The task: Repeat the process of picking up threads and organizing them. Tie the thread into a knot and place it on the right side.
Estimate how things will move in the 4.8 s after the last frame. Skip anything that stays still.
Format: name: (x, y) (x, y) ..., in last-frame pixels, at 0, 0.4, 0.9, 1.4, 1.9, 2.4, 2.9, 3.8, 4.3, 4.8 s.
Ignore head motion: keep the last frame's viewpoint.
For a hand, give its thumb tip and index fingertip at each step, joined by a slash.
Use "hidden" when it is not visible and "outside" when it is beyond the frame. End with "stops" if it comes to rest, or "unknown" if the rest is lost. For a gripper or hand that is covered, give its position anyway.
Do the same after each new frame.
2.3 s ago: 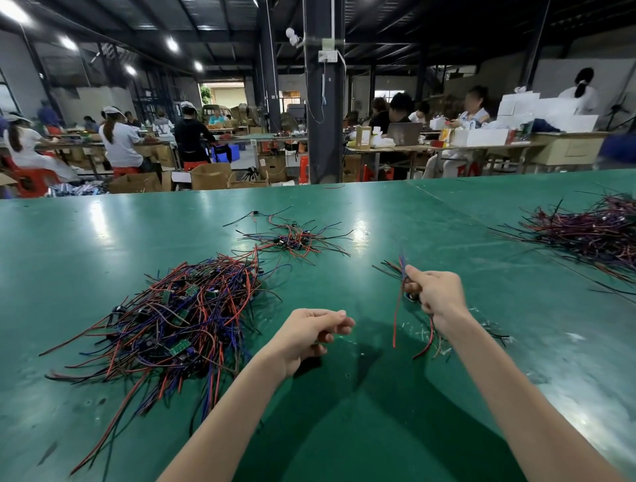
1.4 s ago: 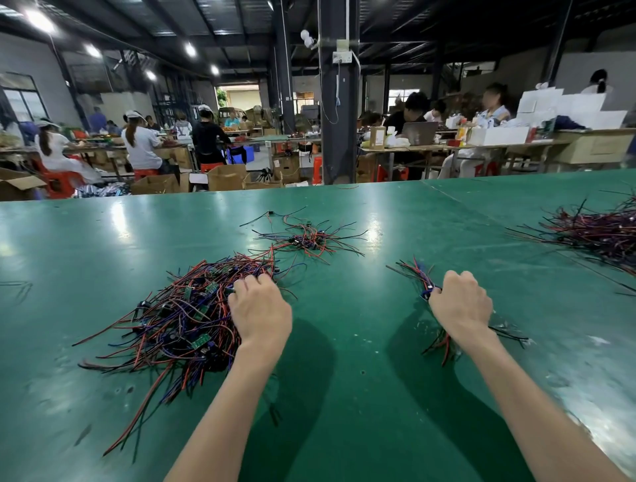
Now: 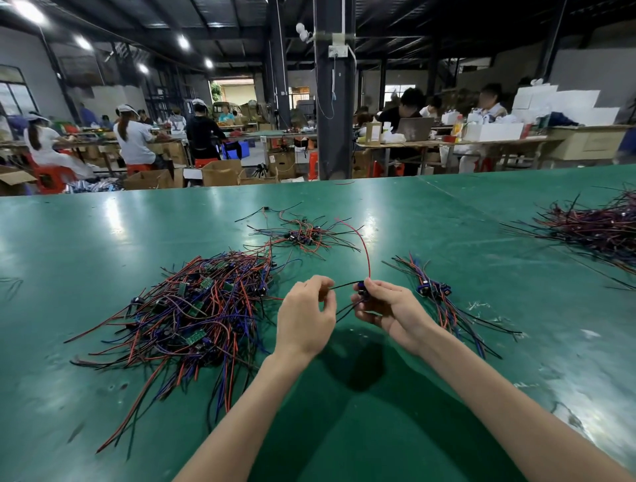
small circuit module with red, black and blue wires: (362, 288) (352, 297) (345, 309) (345, 323) (342, 330) (341, 332) (339, 336) (341, 340) (341, 329) (342, 328)
left hand: (331, 291)/(333, 284) (337, 286)/(337, 286) (344, 294)/(332, 283) (347, 290)/(345, 299) (352, 299)/(340, 311) (328, 290)/(321, 298) (301, 276)/(297, 283) (289, 270)/(288, 284) (342, 300)/(344, 306) (340, 300)/(340, 309)
right hand: (362, 282)/(354, 290) (353, 286)/(341, 303) (343, 300)/(334, 312) (336, 313)/(333, 329) (333, 318)/(334, 336) (329, 321)/(330, 344) (326, 327)/(328, 350) (325, 329)/(328, 353) (332, 315)/(330, 332) (332, 317)/(333, 337)

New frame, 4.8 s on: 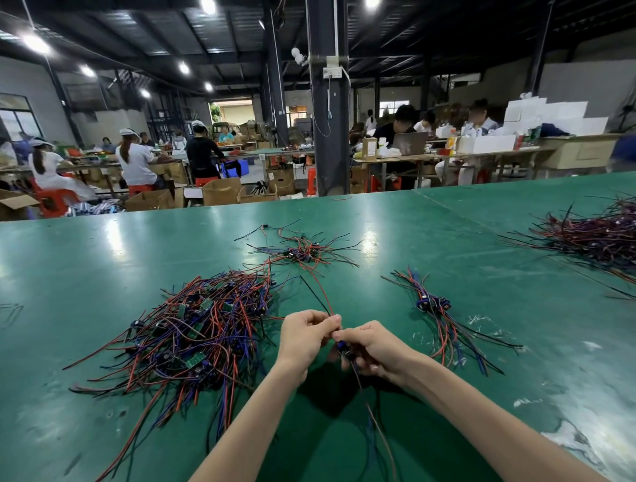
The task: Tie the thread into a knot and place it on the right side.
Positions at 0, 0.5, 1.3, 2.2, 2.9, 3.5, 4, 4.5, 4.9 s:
small circuit module with red, black and blue wires: (342, 347) (337, 360) (324, 309) (338, 296) (363, 284) (335, 290) (375, 283) (411, 293) (420, 301)
left hand: (339, 318)/(339, 327) (290, 289)/(288, 296) (318, 291)/(310, 301) (346, 323)/(348, 329) (376, 345)/(379, 353) (344, 315)/(348, 318) (385, 344)/(387, 351) (395, 352)/(401, 351) (386, 345)/(393, 348)
right hand: (331, 336)/(333, 357) (322, 348)/(326, 373) (316, 293)/(312, 309) (331, 307)/(331, 317) (356, 293)/(355, 302) (327, 302)/(326, 309) (367, 290)/(367, 296) (414, 306)/(420, 307) (428, 304)/(438, 292)

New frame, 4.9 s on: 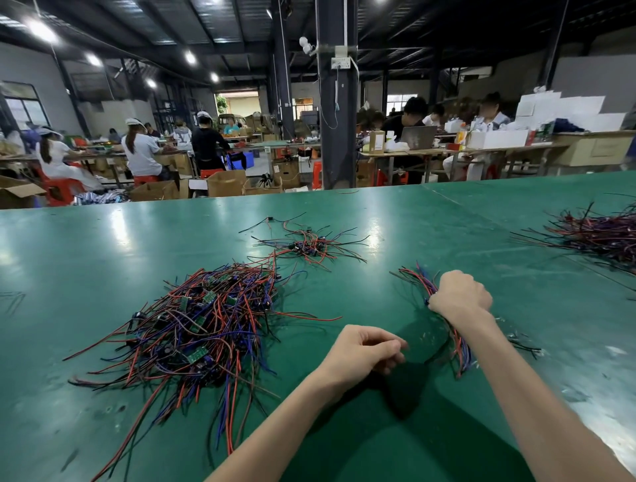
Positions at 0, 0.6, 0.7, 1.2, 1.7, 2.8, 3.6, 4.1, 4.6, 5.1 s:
small circuit module with red, black and blue wires: hidden hidden hidden hidden hidden (351, 285) (362, 280) (359, 299) (346, 331) (342, 333)
left hand: (396, 344)/(404, 347) (287, 321)/(278, 306) (284, 318)/(279, 303) (267, 304)/(270, 292) (272, 309)/(269, 305) (331, 308)/(338, 291) (343, 307)/(346, 308) (347, 298)/(353, 307) (340, 301)/(346, 308) (308, 283)/(308, 289)
right hand: (440, 302)/(450, 290) (382, 300)/(389, 283) (359, 311)/(365, 297) (359, 311)/(357, 304) (369, 312)/(363, 304) (344, 295)/(338, 287) (365, 270)/(349, 274) (351, 286)/(343, 298) (333, 318)/(327, 324) (318, 323)/(325, 338)

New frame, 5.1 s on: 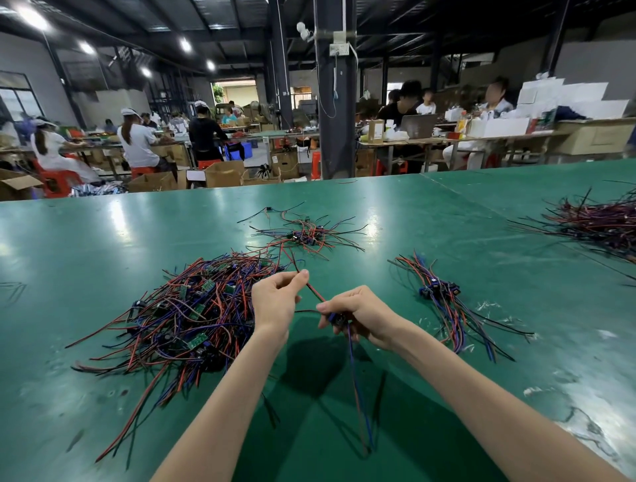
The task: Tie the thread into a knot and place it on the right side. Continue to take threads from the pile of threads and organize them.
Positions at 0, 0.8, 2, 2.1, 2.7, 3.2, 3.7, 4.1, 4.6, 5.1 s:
small circuit module with red, black and blue wires: (339, 319) (329, 334) (333, 345) (333, 343) (333, 323) (330, 334) (339, 331) (337, 340) (342, 311) (351, 293)
left hand: (305, 271)/(305, 277) (279, 264)/(279, 270) (291, 266)/(285, 271) (289, 261)/(285, 268) (326, 283)/(324, 283) (284, 261)/(280, 262) (287, 263)/(289, 271) (282, 259)/(283, 268) (310, 267)/(313, 271) (357, 302)/(360, 303)
right hand: (315, 309)/(322, 323) (305, 323)/(304, 330) (313, 330)/(312, 335) (314, 327)/(314, 332) (320, 305)/(325, 307) (313, 317)/(321, 318) (324, 318)/(329, 319) (319, 324)/(327, 323) (332, 292)/(337, 293) (348, 272)/(352, 276)

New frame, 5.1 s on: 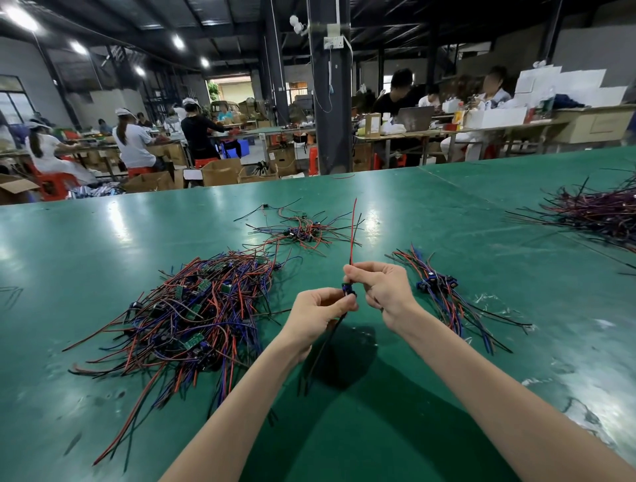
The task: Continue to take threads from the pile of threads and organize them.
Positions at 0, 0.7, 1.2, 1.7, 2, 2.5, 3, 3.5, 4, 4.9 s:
small circuit module with red, black and blue wires: (348, 289) (316, 275) (314, 278) (310, 276) (311, 278) (288, 266) (273, 261) (265, 260) (256, 259) (303, 275)
left hand: (354, 298)/(357, 299) (331, 280)/(327, 282) (329, 285)/(322, 287) (325, 285)/(320, 284) (325, 286)/(320, 285) (304, 272)/(297, 274) (288, 266)/(279, 270) (281, 262)/(271, 267) (273, 261)/(261, 264) (318, 284)/(312, 283)
right hand: (344, 268)/(349, 273) (327, 296)/(323, 293) (327, 296)/(327, 308) (325, 305)/(319, 306) (328, 310)/(321, 312) (326, 317)/(321, 321) (324, 319)/(327, 329) (333, 319)/(323, 325) (327, 319)/(313, 325) (318, 310)/(323, 314)

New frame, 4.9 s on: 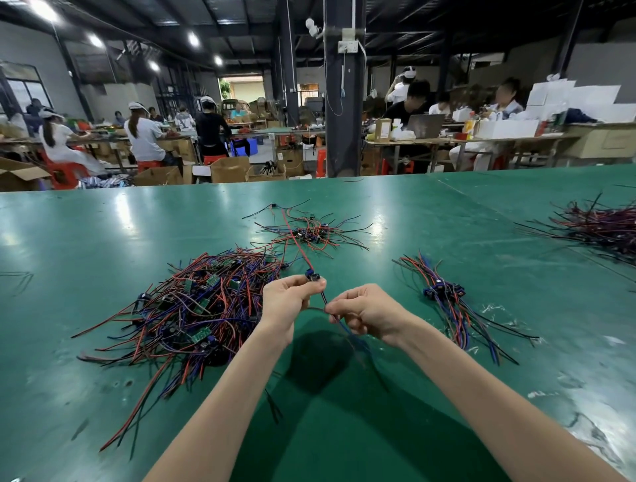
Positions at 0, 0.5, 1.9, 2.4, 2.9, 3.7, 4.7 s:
small circuit module with red, black and blue wires: (312, 275) (284, 264) hidden hidden hidden hidden hidden
left hand: (326, 285)/(320, 284) (300, 269)/(288, 272) (353, 262)/(355, 253) (215, 283)/(205, 279) (211, 279)/(205, 277) (198, 284)/(206, 274) (284, 230)/(285, 219)
right hand: (325, 311)/(330, 315) (326, 336)/(333, 337) (332, 315)/(336, 315) (329, 310)/(337, 315) stops

